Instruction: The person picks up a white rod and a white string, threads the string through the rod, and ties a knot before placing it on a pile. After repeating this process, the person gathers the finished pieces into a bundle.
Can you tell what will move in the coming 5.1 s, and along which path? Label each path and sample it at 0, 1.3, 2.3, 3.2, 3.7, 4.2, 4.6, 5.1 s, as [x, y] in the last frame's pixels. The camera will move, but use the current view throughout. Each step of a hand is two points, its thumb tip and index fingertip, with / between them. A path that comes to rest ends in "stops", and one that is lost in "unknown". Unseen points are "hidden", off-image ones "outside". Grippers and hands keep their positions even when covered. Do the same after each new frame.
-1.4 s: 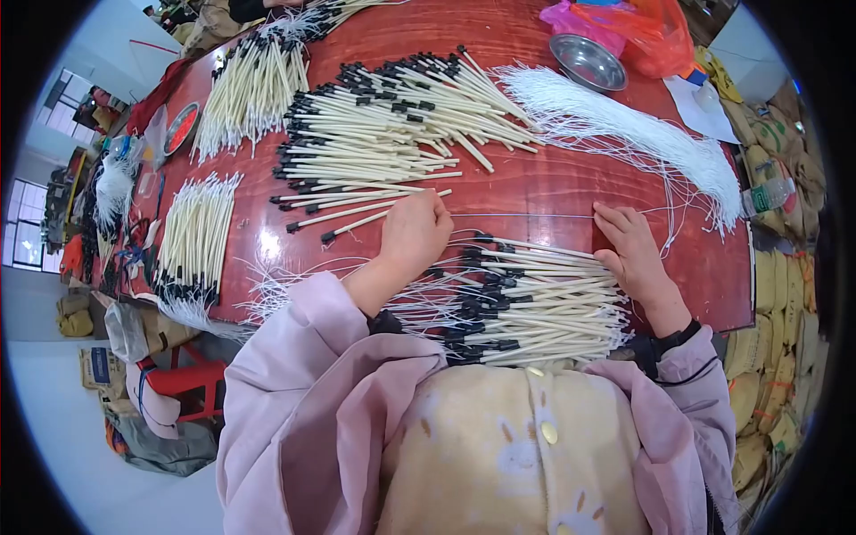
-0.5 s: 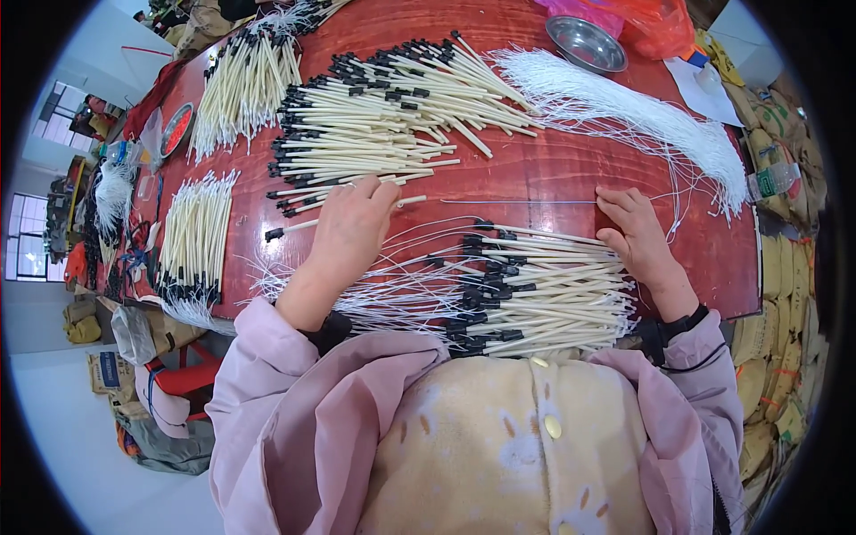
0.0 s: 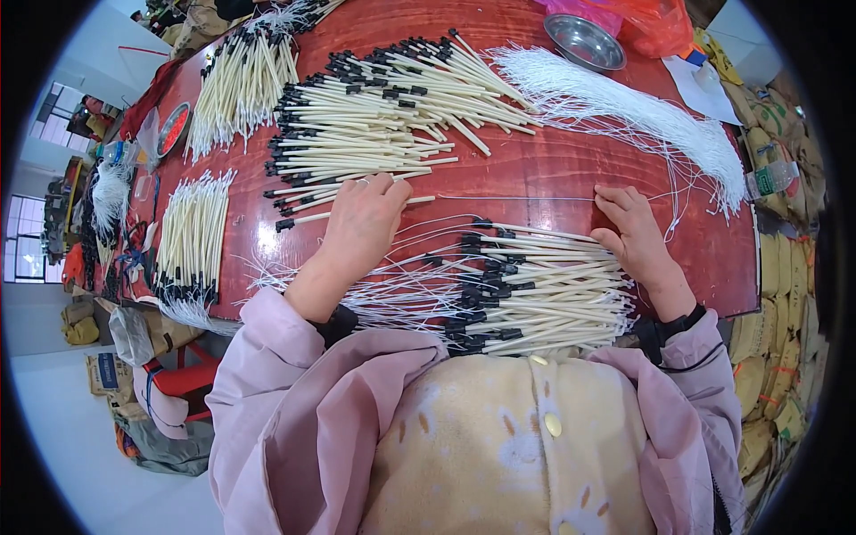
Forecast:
white rod with black tip: [354, 211] [358, 199] [505, 196] [541, 230] stops
white string: [539, 198] [539, 198] [587, 204] [438, 225] [434, 218] stops
white string: hidden hidden hidden hidden hidden [613, 123] [626, 144] [603, 187]
left hand: [399, 206]/[404, 196] [404, 195]/[408, 185] [537, 185]/[538, 178] [256, 201]/[250, 211] [324, 210]/[312, 202] [582, 128]/[585, 122] [586, 155]/[586, 149] [519, 204]/[518, 200]
right hand: [591, 234]/[601, 199] [590, 236]/[599, 198] [593, 232]/[597, 184] [628, 245]/[636, 246] [615, 221]/[616, 182] [617, 182]/[626, 158] [625, 184]/[634, 152] [599, 230]/[603, 187]

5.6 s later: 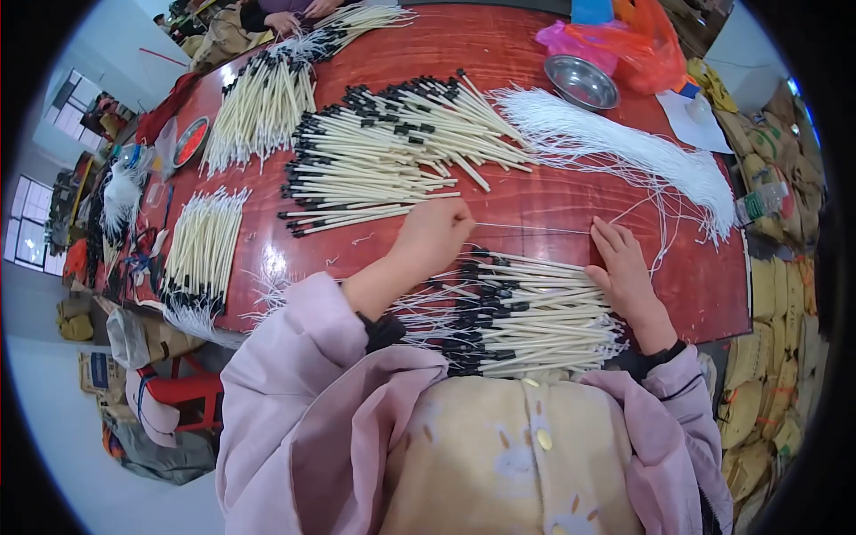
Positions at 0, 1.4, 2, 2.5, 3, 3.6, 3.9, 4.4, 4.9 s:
white rod with black tip: [362, 219] [348, 257] [351, 261] [354, 255] [354, 257] [353, 261] [365, 242] [468, 215] [478, 223]
white string: [582, 231] [558, 240] [556, 241] [556, 244] [555, 243] [555, 242] [556, 242] [566, 237] [568, 239]
left hand: [467, 227]/[462, 223] [404, 236]/[404, 228] [409, 248]/[408, 242] [413, 239]/[411, 236] unknown

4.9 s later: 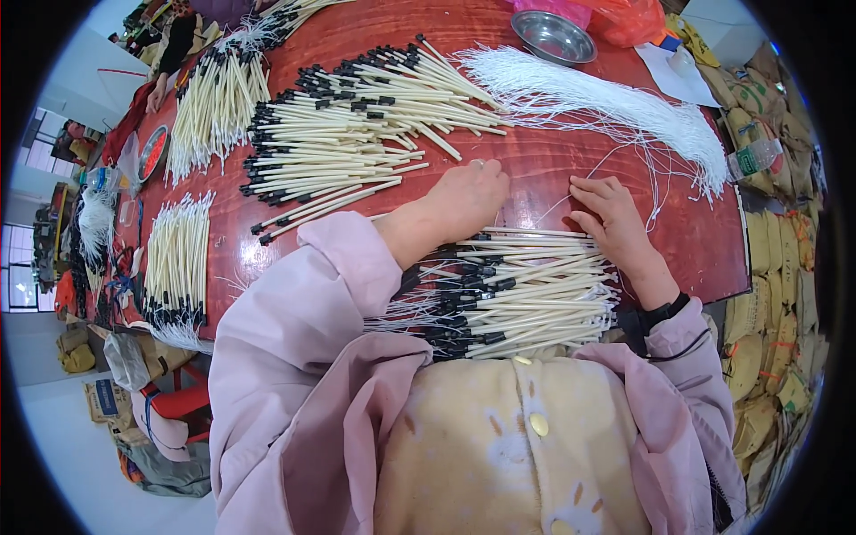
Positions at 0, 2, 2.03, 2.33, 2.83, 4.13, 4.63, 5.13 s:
white rod with black tip: [457, 195] [498, 187] [497, 188] [499, 188] [494, 191] [484, 209] stops
white string: [556, 205] [574, 191] [574, 189] [582, 193] [577, 190] [575, 216] stops
left hand: [488, 200]/[493, 191] [457, 194]/[452, 179] [464, 193]/[460, 177] [495, 185]/[492, 175] [491, 192]/[483, 184] [478, 211]/[474, 204] [486, 213]/[483, 206] [484, 210]/[481, 201]
right hand: [581, 216]/[577, 188] [560, 205]/[554, 168] [561, 207]/[555, 170] [576, 209]/[576, 167] [574, 199]/[575, 186] [579, 218]/[579, 215] [572, 225]/[571, 228] [573, 228]/[575, 222]

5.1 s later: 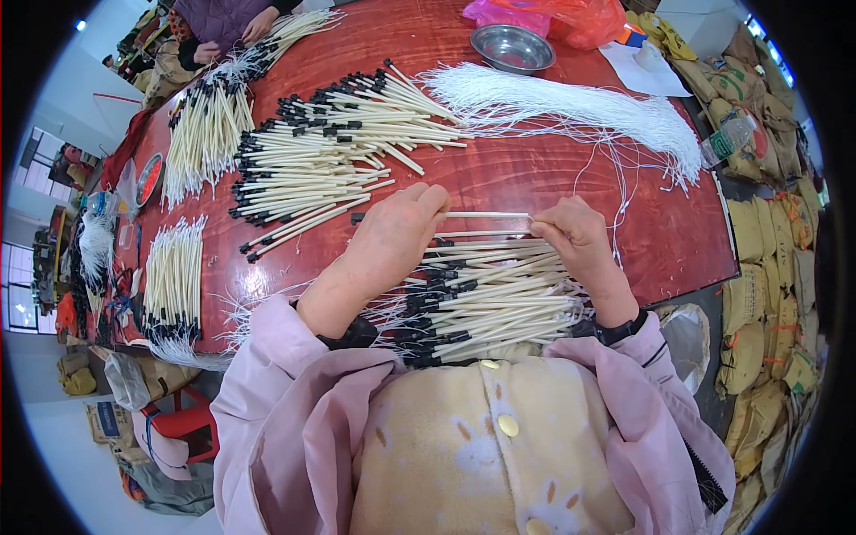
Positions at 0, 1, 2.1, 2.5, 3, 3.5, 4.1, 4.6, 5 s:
white rod with black tip: [441, 214] [443, 217] [467, 207] [457, 212] [509, 294] hidden hidden hidden hidden
white string: [528, 219] [528, 225] [383, 181] [368, 204] [371, 319] hidden hidden hidden hidden
white string: hidden hidden hidden hidden hidden hidden [550, 166] [502, 185] [480, 202]
left hand: [442, 217]/[438, 209] [442, 218]/[441, 212] [417, 191]/[406, 167] [378, 219]/[378, 201] [200, 326]/[196, 326] [434, 187]/[431, 171] [508, 182]/[510, 177] [421, 222]/[419, 216] [390, 244]/[389, 238]
right hand: [535, 228]/[536, 222] [535, 226]/[533, 225] [537, 226]/[538, 228] [537, 229]/[538, 228] [583, 290]/[589, 273] [554, 168]/[555, 139] [576, 190]/[576, 163] [556, 206]/[548, 169] [535, 223]/[522, 181]

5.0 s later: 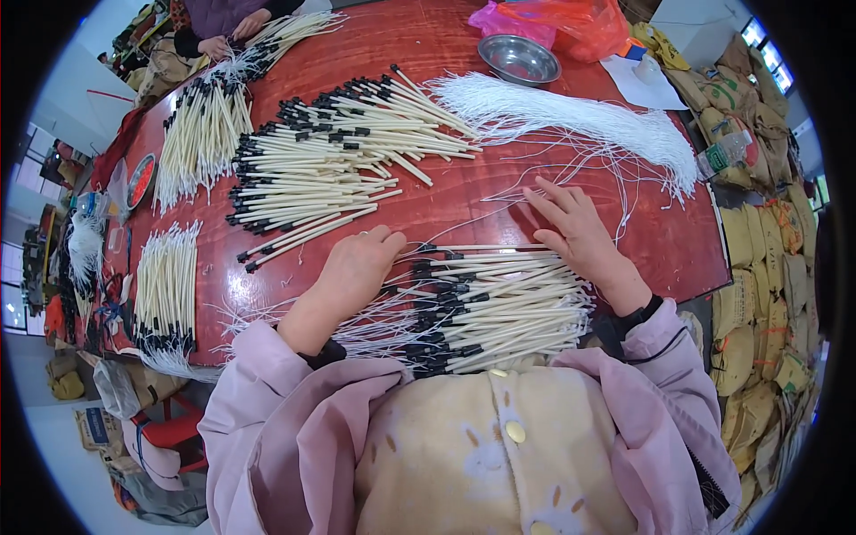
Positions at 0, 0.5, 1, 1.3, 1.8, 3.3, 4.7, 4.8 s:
white rod with black tip: [312, 235] [312, 235] [312, 235] [312, 235] [307, 239] [329, 255] [491, 246] [496, 249]
white string: [487, 214] [473, 217] [467, 223] [471, 221] [484, 218] [494, 216] [378, 254] [376, 252]
left hand: [395, 256]/[394, 249] [361, 238]/[351, 240] [331, 255]/[322, 266] [341, 251]/[331, 265] [354, 218]/[343, 213] [368, 240]/[364, 238] [194, 308]/[196, 303] [209, 317]/[208, 309]
right hand: [540, 236]/[527, 194] [532, 239]/[517, 209] [551, 229]/[542, 203] [559, 231]/[553, 203] [552, 243]/[553, 209] [539, 249]/[544, 211] [576, 295]/[581, 287] [574, 309]/[577, 299]

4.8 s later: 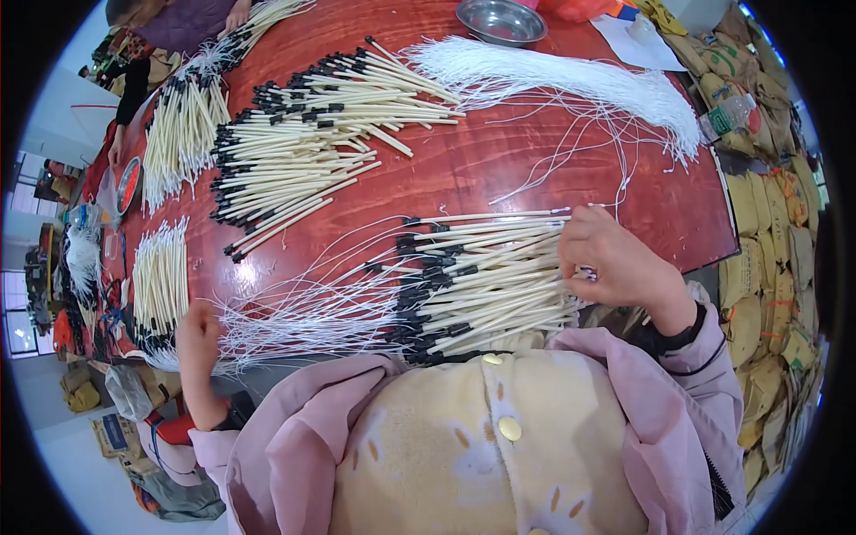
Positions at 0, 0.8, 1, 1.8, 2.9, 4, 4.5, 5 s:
white string: [548, 170] [520, 160] [520, 149] [537, 121] [535, 154] [475, 160] [456, 181] [436, 191]
left hand: [205, 309]/[203, 301] [507, 180]/[505, 170] [507, 158]/[505, 156] [523, 151]/[521, 152] [519, 149]/[517, 158] [376, 206]/[382, 205] [349, 214]/[348, 219] [330, 222]/[323, 227]
right hand: [574, 282]/[577, 270] [525, 172]/[526, 164] [522, 165]/[525, 159] [528, 128]/[532, 129] [520, 144]/[520, 145] [510, 194]/[499, 143] [515, 218]/[517, 162] [528, 212]/[534, 165]

